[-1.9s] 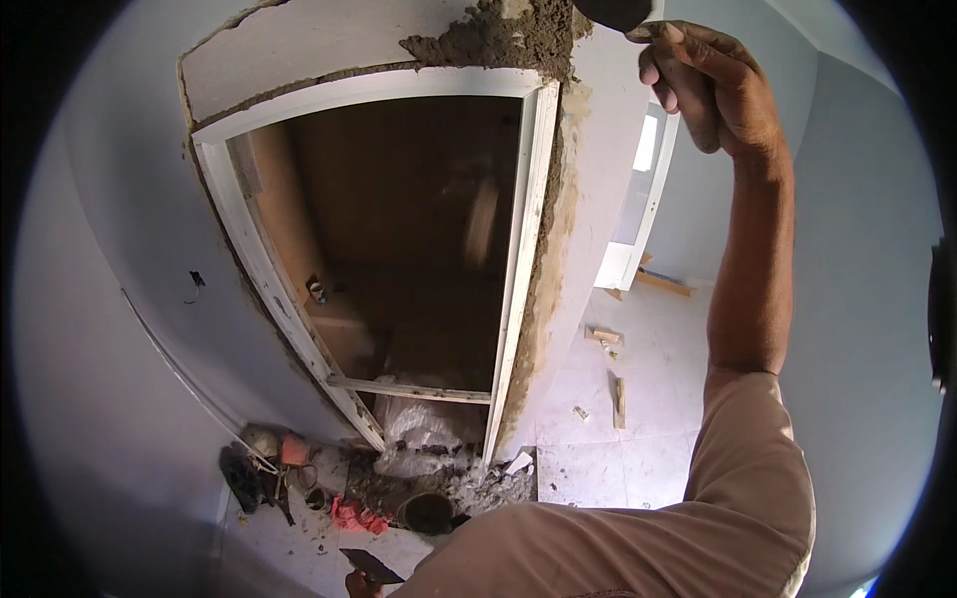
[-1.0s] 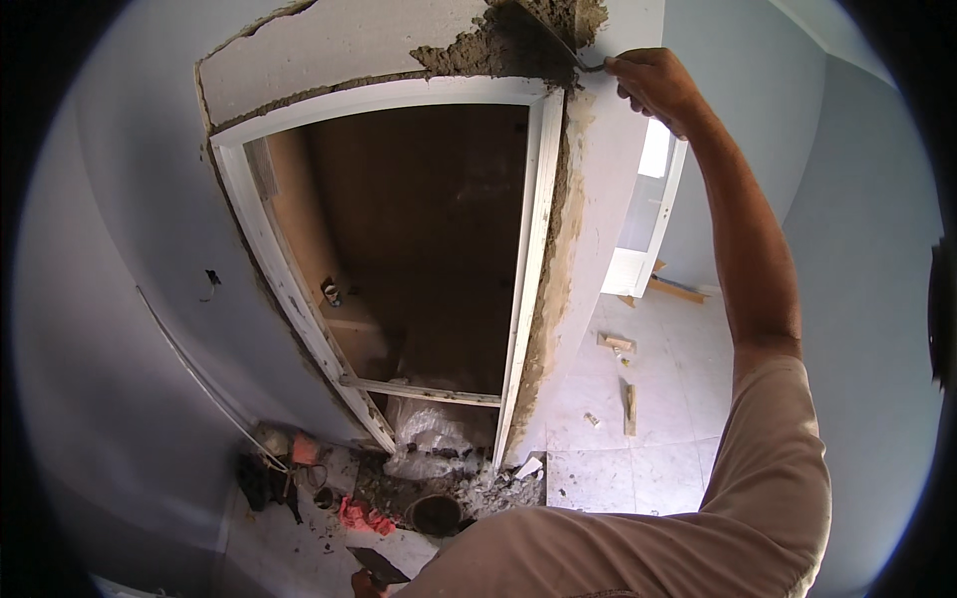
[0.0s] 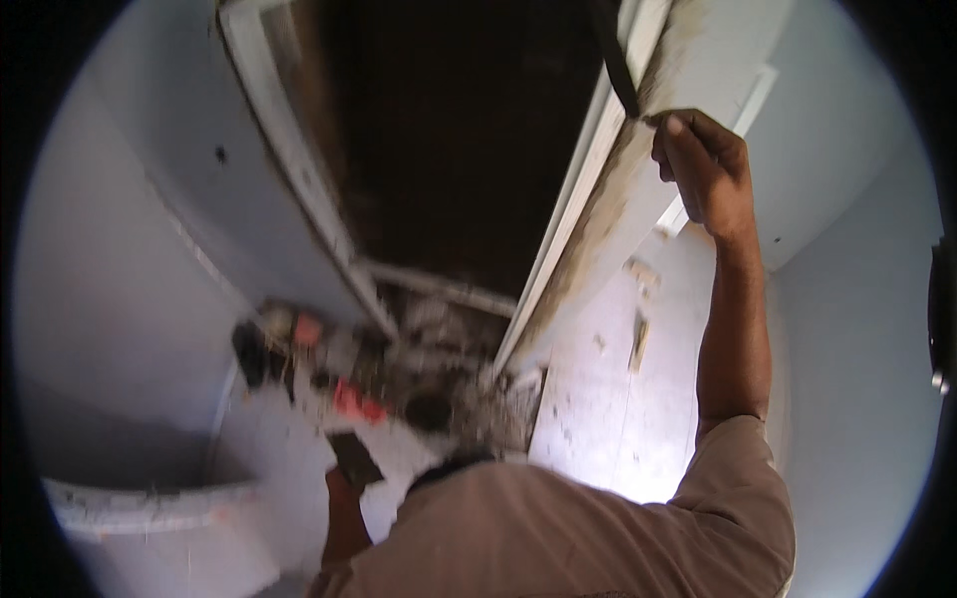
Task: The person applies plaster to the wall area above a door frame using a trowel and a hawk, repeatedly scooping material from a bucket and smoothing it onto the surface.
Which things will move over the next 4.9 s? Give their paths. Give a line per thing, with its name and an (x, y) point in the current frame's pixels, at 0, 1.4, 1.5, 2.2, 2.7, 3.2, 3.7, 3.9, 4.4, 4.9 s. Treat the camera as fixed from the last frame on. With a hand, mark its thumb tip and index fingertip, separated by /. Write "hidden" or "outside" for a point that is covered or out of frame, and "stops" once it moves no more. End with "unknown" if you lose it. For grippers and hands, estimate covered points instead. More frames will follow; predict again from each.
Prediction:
pointed masonry trowel: (622, 82) (509, 578) (541, 573) (568, 512) (533, 545) (511, 488) (483, 497) (463, 479) (437, 408) (444, 412)
rectangular plastering hawk: (354, 457) (342, 474) (344, 478) (357, 500) (306, 549) (328, 594) (321, 565) (317, 550) (348, 538) (350, 537)
left hand: (356, 467)/(348, 457) (362, 425)/(375, 423) (360, 427)/(372, 425) (376, 463)/(383, 458) (303, 548)/(304, 543) (320, 595)/(324, 589) (312, 566)/(317, 559) (307, 548)/(315, 543) (338, 534)/(348, 536) (338, 529)/(353, 536)
right hand: (667, 126)/(660, 133) (492, 584)/(497, 582) (513, 580)/(522, 577) (548, 527)/(552, 531) (513, 557)/(519, 563) (502, 510)/(508, 514) (480, 512)/(484, 517) (464, 492)/(466, 498) (447, 412)/(451, 413) (445, 425)/(449, 425)

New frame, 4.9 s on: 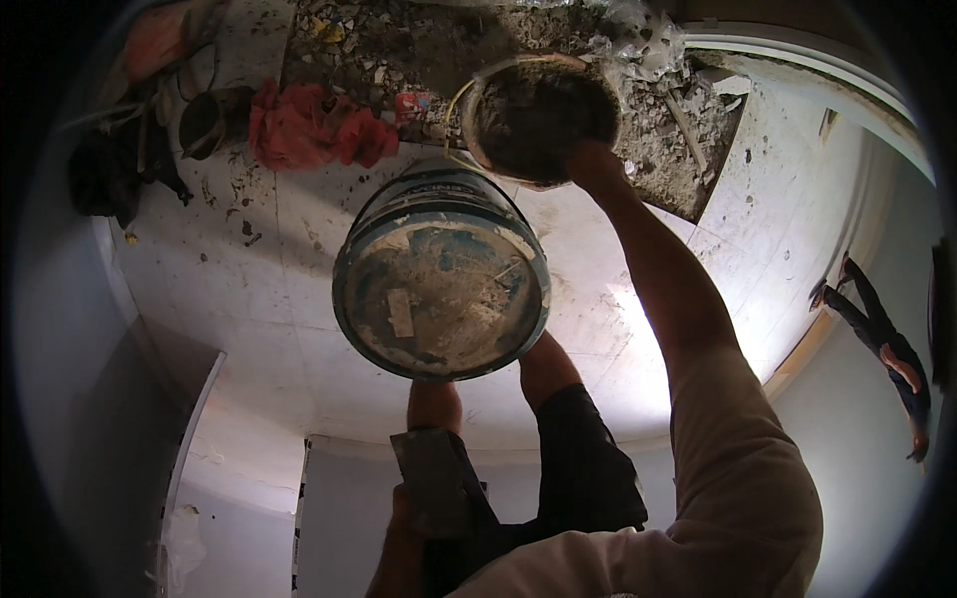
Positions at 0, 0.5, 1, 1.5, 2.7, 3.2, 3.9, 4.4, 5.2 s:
pointed masonry trowel: (556, 123) (545, 115) (573, 168) hidden hidden hidden hidden hidden hidden
rectangular plastering hawk: (434, 481) (438, 482) (425, 413) hidden hidden hidden hidden hidden hidden
left hand: (407, 483)/(434, 469) (414, 481)/(425, 472) (421, 431)/(421, 395) unknown
right hand: (565, 155)/(570, 153) (531, 164)/(536, 160) (613, 226)/(598, 239) unknown

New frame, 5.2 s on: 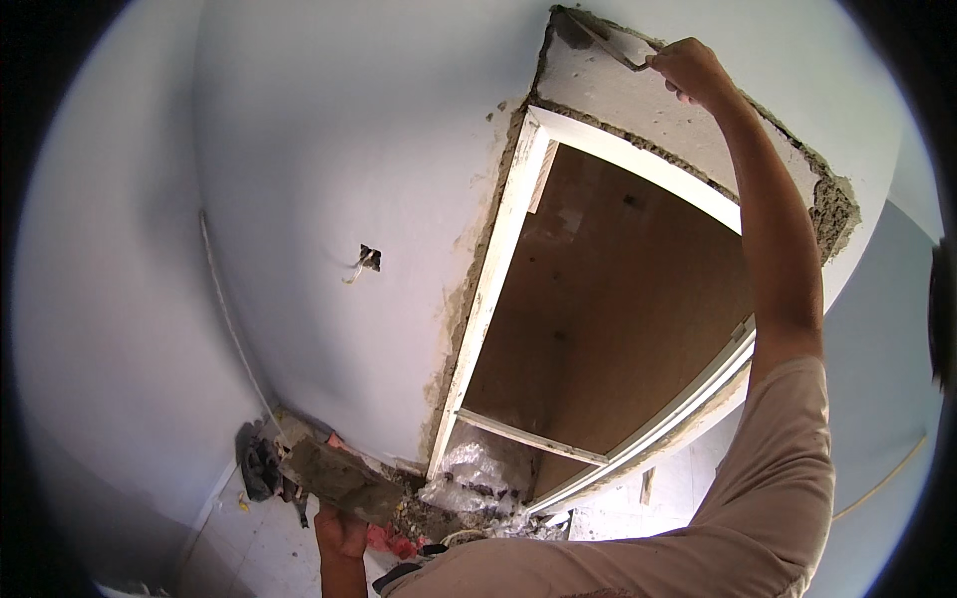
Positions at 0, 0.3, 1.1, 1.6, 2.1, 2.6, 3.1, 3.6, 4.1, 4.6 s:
pointed masonry trowel: (610, 46) (650, 48) (753, 99) (819, 177) (779, 100) (744, 86) (747, 86) (753, 96) (750, 98) (740, 85)
rectangular plastering hawk: (341, 478) (344, 473) (465, 370) (679, 121) (713, 91) (710, 87) stops
left hand: (331, 493)/(334, 467) (335, 491)/(337, 460) (451, 377)/(461, 355) (679, 130)/(665, 114) (728, 106)/(705, 98) (724, 106)/(694, 94) (721, 108)/(692, 94) stops
right hand: (647, 60)/(665, 77) (695, 72)/(703, 88) (792, 137)/(775, 152) (854, 233)/(840, 239) (825, 120)/(823, 125) (780, 89)/(783, 102) (788, 95)/(790, 103) (793, 101)/(794, 108) (789, 102)/(794, 118) (781, 93)/(781, 95)

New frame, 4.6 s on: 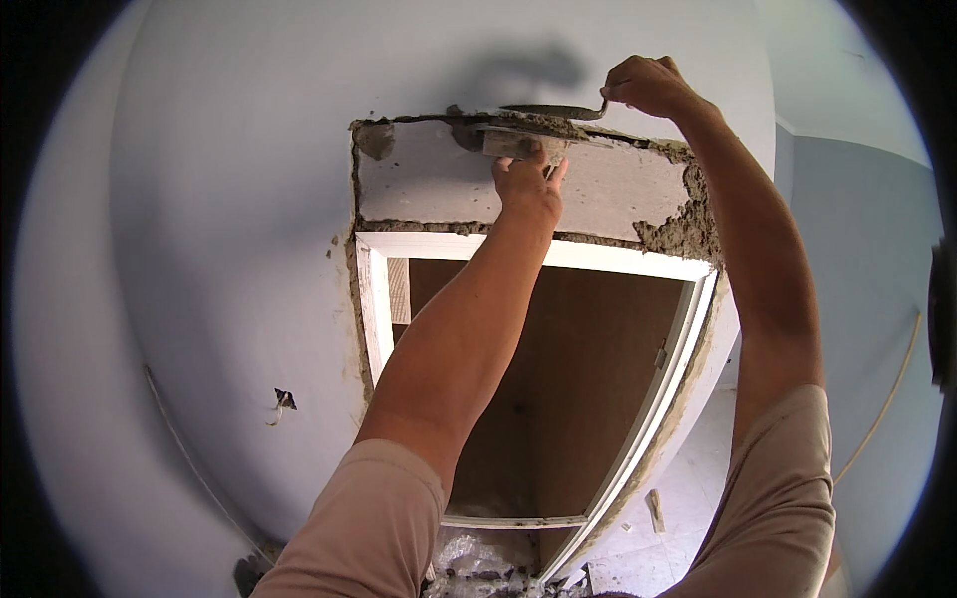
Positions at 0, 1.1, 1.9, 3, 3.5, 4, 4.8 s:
pointed masonry trowel: (562, 111) (560, 122) (583, 109) (580, 124) (586, 115) (559, 122) (579, 122)
right hand: (607, 95)/(611, 97) (601, 103)/(610, 101) (623, 83)/(638, 92) (618, 97)/(623, 100) (625, 102)/(630, 101) (596, 103)/(604, 106) (625, 102)/(628, 103)

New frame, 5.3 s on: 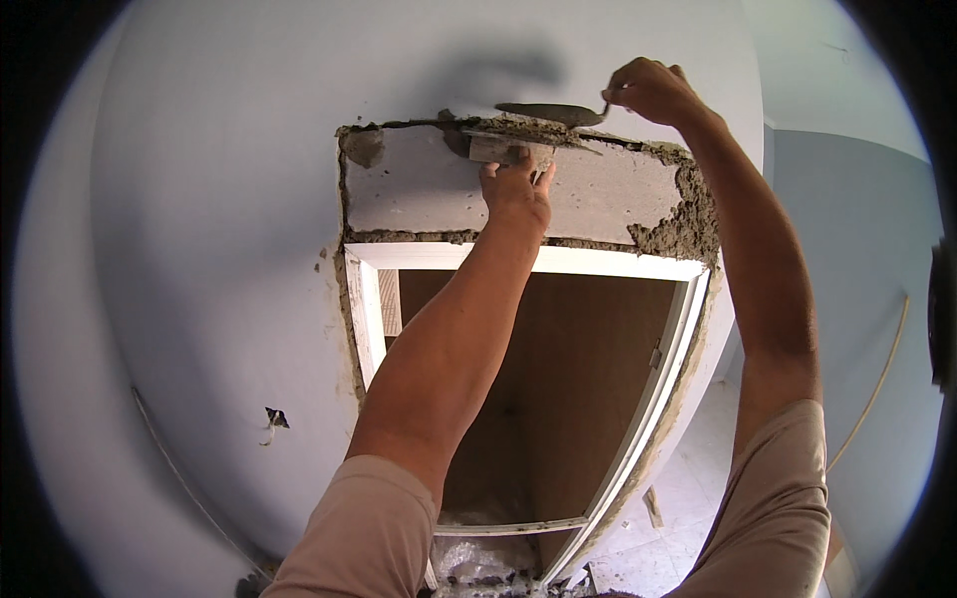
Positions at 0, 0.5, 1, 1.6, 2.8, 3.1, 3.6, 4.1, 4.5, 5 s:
pointed masonry trowel: (562, 114) (539, 130) (563, 121) (565, 128) (577, 81) (583, 133) (561, 391) (577, 365) (531, 467) (483, 417)
rectangular plastering hawk: (516, 144) (515, 144) (515, 145) (514, 145) (521, 151) (501, 189) (438, 377) (438, 313) (455, 407) (449, 483)
left hand: (531, 155)/(501, 155) (526, 154)/(502, 152) (526, 153)/(504, 150) (526, 153)/(503, 152) (524, 162)/(501, 151) (491, 208)/(474, 188) (419, 394)/(426, 357) (414, 328)/(424, 290) (440, 413)/(443, 363) (433, 487)/(445, 447)
right hand: (604, 100)/(607, 94) (580, 106)/(586, 104) (605, 103)/(610, 105) (609, 103)/(616, 92) (622, 89)/(628, 94) (638, 167)/(647, 166) (629, 398)/(629, 381) (649, 357)/(645, 341) (599, 449)/(601, 439) (551, 448)/(553, 443)

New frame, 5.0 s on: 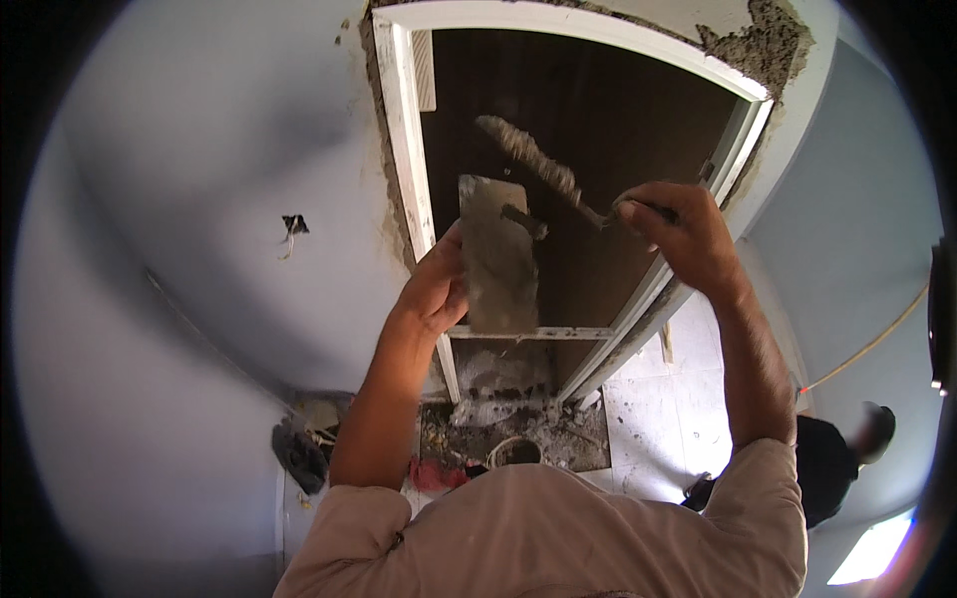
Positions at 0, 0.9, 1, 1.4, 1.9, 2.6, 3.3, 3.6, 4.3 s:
pointed masonry trowel: (547, 169) outside outside outside outside outside outside outside outside
rectangular plastering hawk: (499, 254) outside outside outside outside outside outside stops
left hand: (482, 257)/(493, 214) (494, 0)/outside outside outside outside outside outside outside outside
right hand: (627, 209)/(624, 208) (726, 9)/(722, 19) outside outside outside outside outside outside outside

